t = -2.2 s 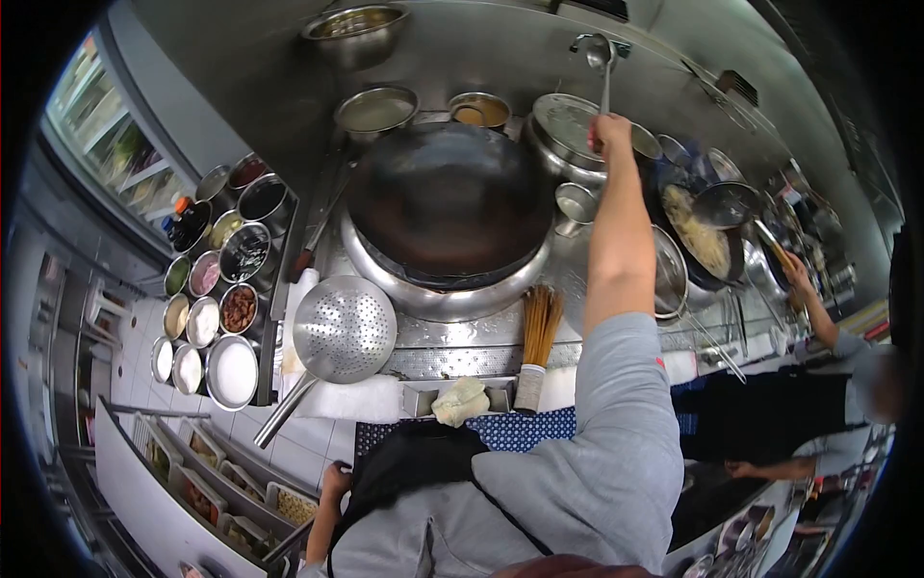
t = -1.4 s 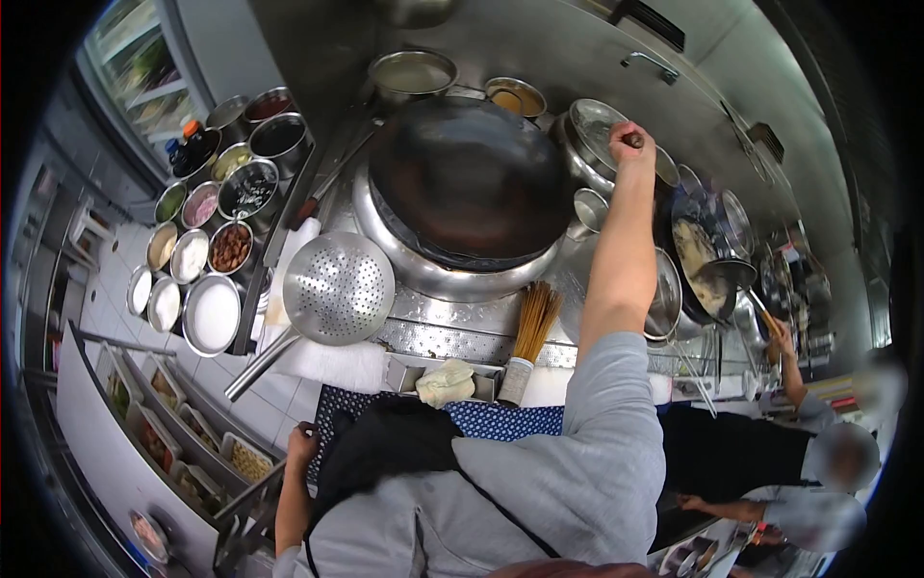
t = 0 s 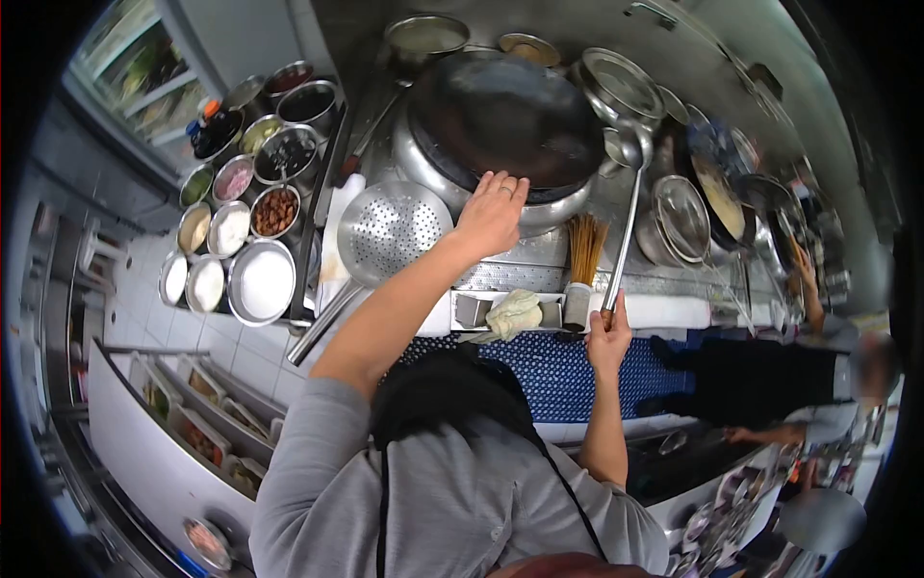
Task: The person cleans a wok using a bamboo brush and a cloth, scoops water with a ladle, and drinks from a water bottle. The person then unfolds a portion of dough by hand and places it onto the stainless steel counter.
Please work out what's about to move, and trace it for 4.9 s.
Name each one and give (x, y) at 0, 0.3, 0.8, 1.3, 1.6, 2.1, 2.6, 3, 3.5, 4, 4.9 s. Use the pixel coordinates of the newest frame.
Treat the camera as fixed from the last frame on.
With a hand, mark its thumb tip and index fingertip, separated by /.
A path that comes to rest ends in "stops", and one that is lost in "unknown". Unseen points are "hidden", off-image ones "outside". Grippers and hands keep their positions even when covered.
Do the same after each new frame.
steel ladle with wooden handle: (630, 220) (619, 274) (614, 289) (638, 295) (641, 311) (641, 326) (639, 311) (634, 303) (635, 296) (642, 303) (640, 317)
pale cream cloth: (514, 314) (514, 314) (514, 314) (514, 314) (514, 314) (514, 314) (514, 314) (514, 314) (526, 235) (532, 183) (522, 186)
left hand: (509, 218)/(521, 180) (514, 211)/(519, 194) (509, 210)/(516, 190) (546, 202)/(529, 189) (535, 194)/(513, 188) (517, 206)/(521, 177) (536, 222)/(545, 191) (531, 315)/(539, 279) (553, 251)/(536, 223) (537, 207)/(546, 176) (517, 203)/(526, 183)
right hand: (595, 313)/(617, 291) (590, 342)/(612, 324) (569, 343)/(583, 336) (578, 341)/(602, 316) (582, 344)/(598, 335) (587, 357)/(599, 350) (584, 350)/(595, 347) (585, 341)/(597, 343) (585, 340)/(597, 343) (580, 350)/(592, 345) (581, 353)/(594, 346)

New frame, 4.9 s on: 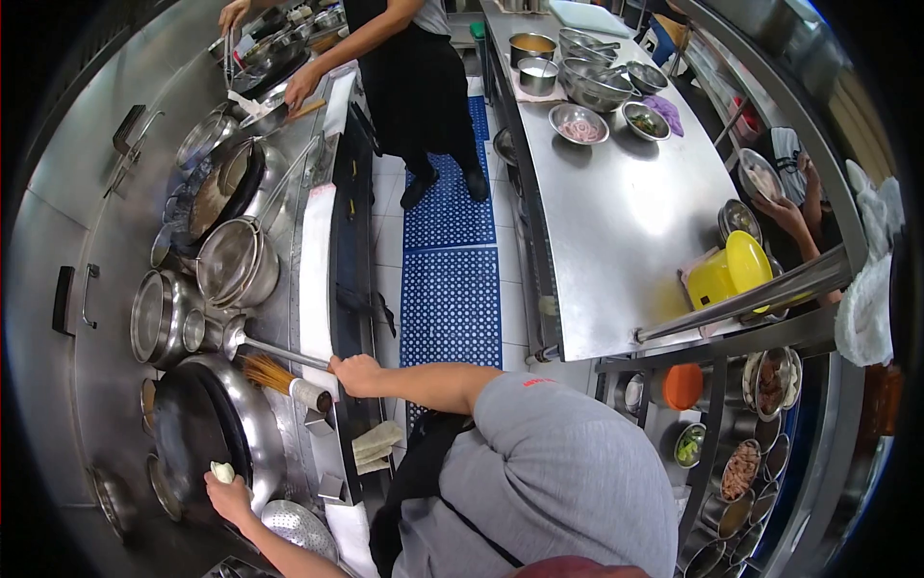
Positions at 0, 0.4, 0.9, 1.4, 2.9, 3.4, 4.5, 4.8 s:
pale cream cloth: (222, 473) (233, 468) (230, 467) (252, 470) (243, 477) (300, 502) (364, 513) (363, 519)
left hand: (233, 481)/(216, 477) (246, 475)/(229, 469) (247, 465)/(227, 465) (261, 471)/(240, 469) (252, 477)/(234, 477) (305, 503)/(289, 493) (338, 511)/(354, 499) (343, 514)/(352, 503)
right hand: (352, 382)/(344, 366) (352, 383)/(344, 366) (350, 381)/(343, 366) (351, 380)/(343, 367) (367, 396)/(361, 378) (415, 436)/(419, 438) (360, 525)/(359, 505) (354, 524)/(355, 509)

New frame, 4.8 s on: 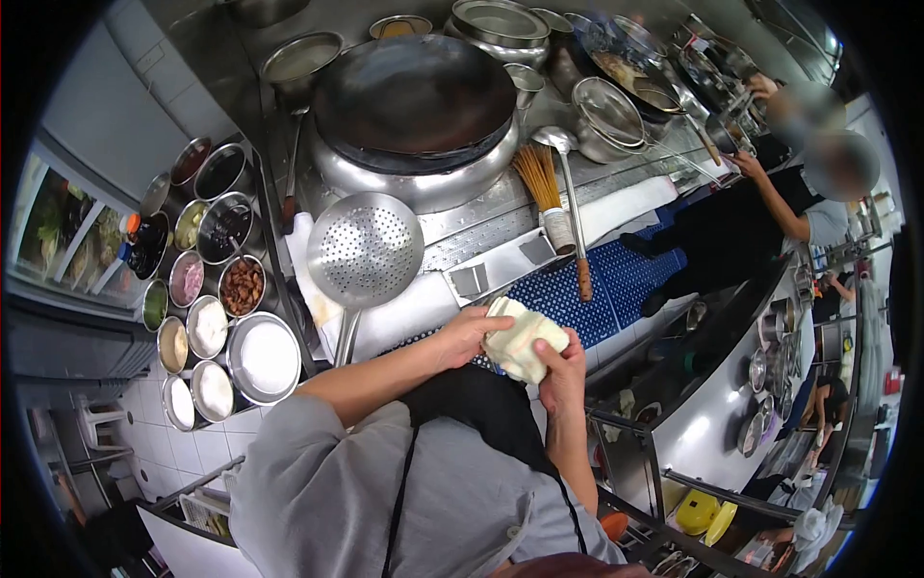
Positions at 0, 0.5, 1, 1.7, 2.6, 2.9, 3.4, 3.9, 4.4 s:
pale cream cloth: (523, 341) (516, 343) (518, 336) (549, 310) (531, 343) (515, 310) (436, 164) (428, 158) (395, 161)
left hand: (511, 316)/(519, 320) (512, 328)/(529, 316) (523, 318)/(533, 314) (502, 270)/(509, 284) (534, 320)/(537, 315) (531, 333)/(522, 274) (418, 144)/(441, 153) (421, 139)/(428, 141) (394, 140)/(406, 141)
right hand: (540, 338)/(552, 333) (545, 342)/(544, 325) (535, 329)/(538, 307) (601, 313)/(603, 314) (579, 315)/(550, 333) (575, 305)/(533, 298) (524, 322)/(519, 327) (504, 281)/(496, 286) (495, 279)/(494, 274)

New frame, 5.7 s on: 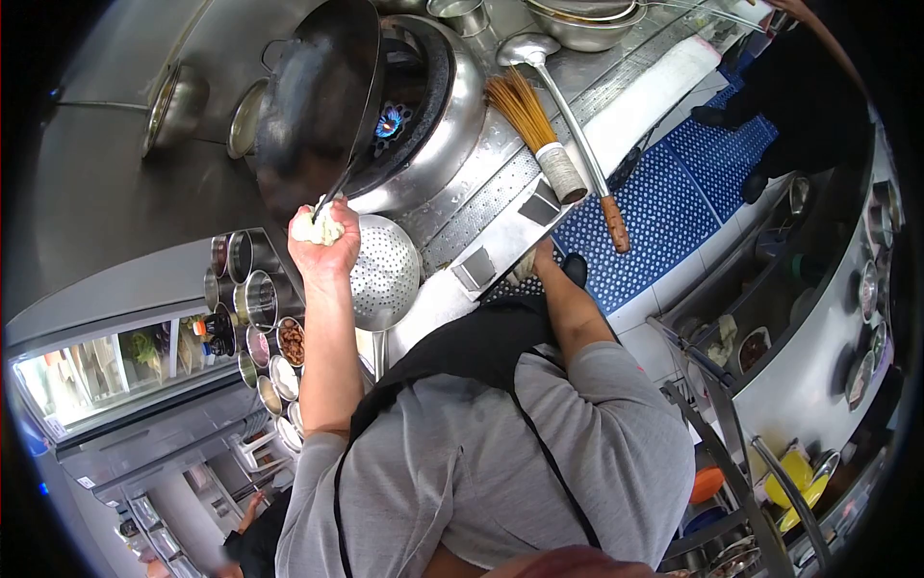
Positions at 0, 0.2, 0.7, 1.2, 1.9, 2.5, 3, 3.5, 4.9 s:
pale cream cloth: (318, 225) (318, 227) (319, 226) (321, 223) (320, 227) (305, 245) (295, 263) (295, 265) (334, 228)
large black wok: (318, 110) (318, 112) (319, 110) (321, 108) (319, 112) (307, 120) (279, 155) (277, 159) (287, 153)
left hand: (302, 207)/(336, 195) (302, 207)/(337, 195) (302, 208)/(335, 195) (305, 208)/(322, 198) (303, 209)/(334, 196) (291, 225)/(311, 216) (282, 246)/(289, 240) (282, 249)/(286, 244) (319, 213)/(323, 212)
right hand: (537, 234)/(528, 233) (536, 234)/(530, 231) (534, 235)/(530, 233) (535, 233)/(528, 234) (536, 234)/(530, 235) (533, 232)/(523, 230) (539, 224)/(525, 221) (537, 225)/(523, 222) (568, 266)/(571, 274)

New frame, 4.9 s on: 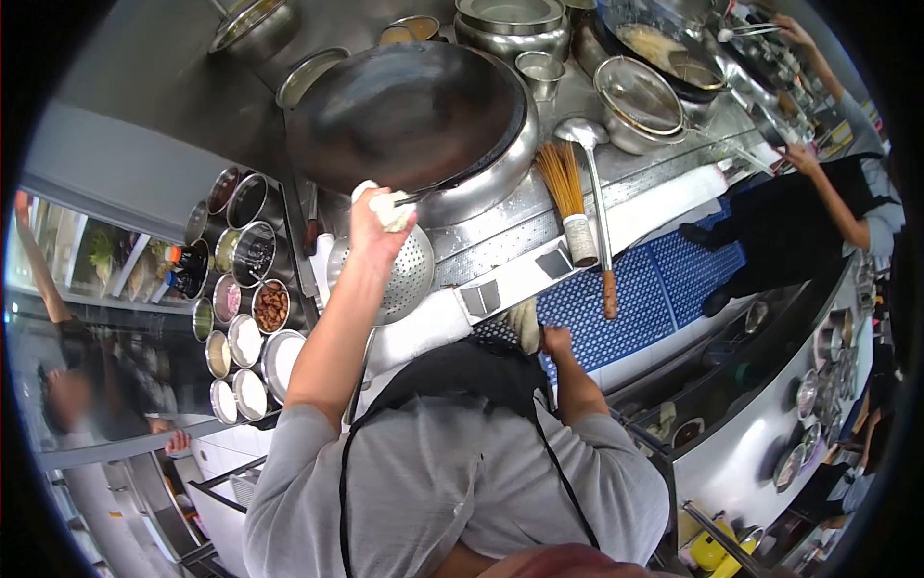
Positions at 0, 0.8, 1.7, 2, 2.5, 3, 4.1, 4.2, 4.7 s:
pale cream cloth: (387, 208) (438, 179) (581, 385) (626, 412) (670, 426) (676, 429) (671, 435) stops
large black wok: (406, 118) (419, 111) (528, 134) stops
left hand: (380, 188)/(383, 189) (433, 158)/(437, 159) (596, 378)/(592, 385) (640, 413)/(634, 410) (683, 429)/(674, 429) (685, 432)/(677, 428) (671, 424)/(675, 423) (671, 424)/(673, 423) (663, 446)/(670, 435)
right hand: (544, 325)/(544, 334) (564, 410)/(566, 412) (602, 385)/(593, 396) (638, 412)/(629, 418) (671, 439)/(677, 432) (682, 438)/(684, 438) (686, 453)/(683, 439) (685, 446)/(682, 432) (681, 447)/(669, 428)

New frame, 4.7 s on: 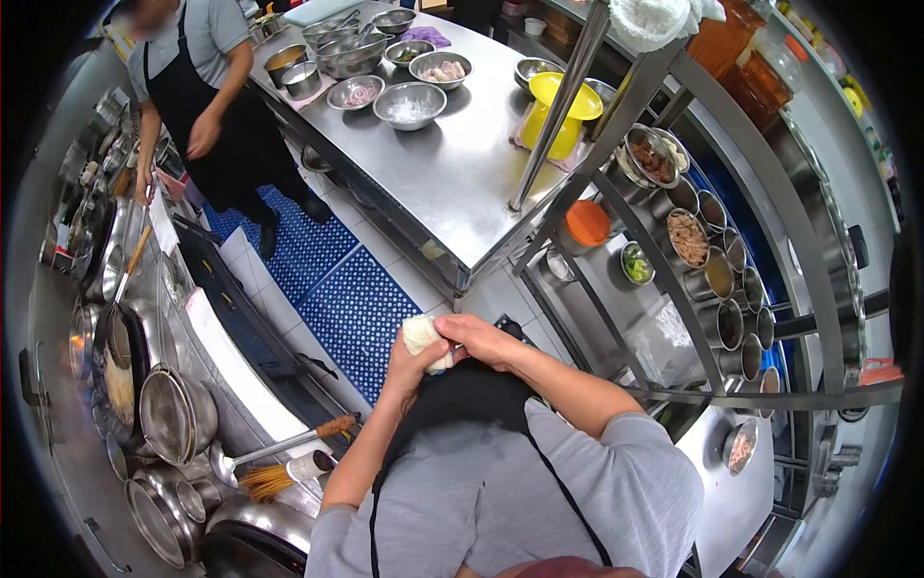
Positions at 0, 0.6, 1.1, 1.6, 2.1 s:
pale cream cloth: (426, 341) (430, 348) (446, 338) (429, 345) (448, 294)
left hand: (446, 343)/(434, 323) (442, 346)/(443, 334) (457, 339)/(462, 328) (436, 341)/(444, 329) (456, 295)/(449, 278)
right hand: (438, 318)/(424, 336) (585, 444)/(587, 446) (580, 429)/(582, 430) (583, 430)/(585, 431) (584, 423)/(587, 424)

